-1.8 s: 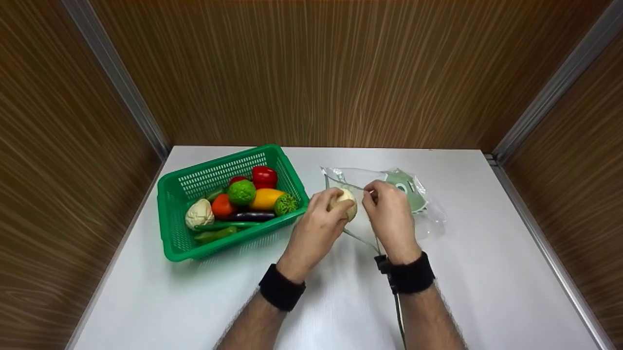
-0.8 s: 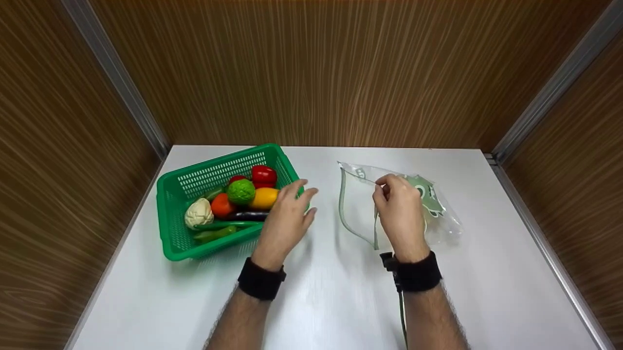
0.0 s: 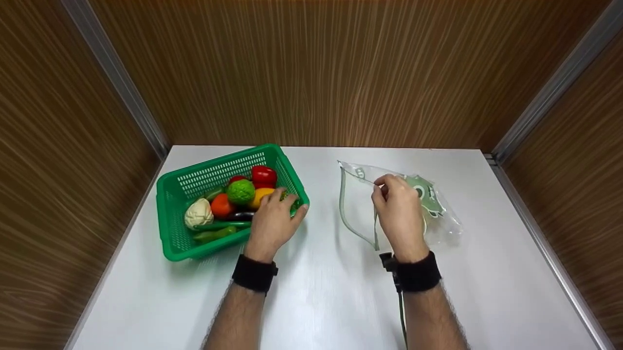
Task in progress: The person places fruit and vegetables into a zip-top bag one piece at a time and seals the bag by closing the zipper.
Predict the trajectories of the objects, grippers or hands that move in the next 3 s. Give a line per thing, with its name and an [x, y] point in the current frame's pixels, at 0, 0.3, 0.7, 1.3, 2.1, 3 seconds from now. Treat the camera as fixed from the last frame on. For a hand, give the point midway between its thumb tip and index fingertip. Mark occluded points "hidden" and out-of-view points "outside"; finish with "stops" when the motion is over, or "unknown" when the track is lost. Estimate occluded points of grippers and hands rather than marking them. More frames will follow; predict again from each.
spiky green artichoke: [288, 202] [287, 202] [277, 194] [288, 189] [329, 199] hidden
left hand: [306, 200] [304, 200] [291, 193] [305, 187] [347, 203] [340, 200]
right hand: [382, 184] [382, 184] [381, 183] [381, 183] [369, 186] [370, 186]

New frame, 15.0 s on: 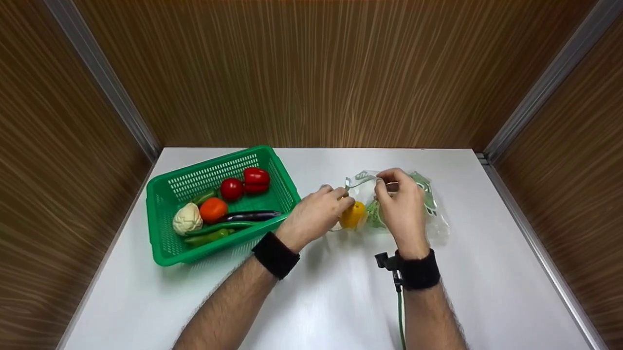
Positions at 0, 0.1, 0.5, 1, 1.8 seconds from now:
yellow mango: [352, 214] [354, 212] [363, 220] stops
left hand: [350, 206] [350, 206] [346, 204] [335, 200] [288, 172]

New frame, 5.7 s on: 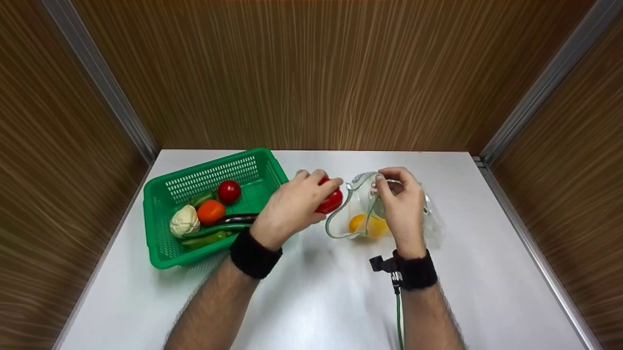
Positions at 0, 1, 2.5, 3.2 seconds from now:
clear zip-top bag with green print: [386, 208] [379, 205] [372, 206] [370, 207]
red bell pepper: [329, 197] [348, 197] [356, 209] [359, 207]
left hand: [338, 200] [359, 197] [349, 176] [332, 175]
right hand: [383, 172] [396, 165] stops

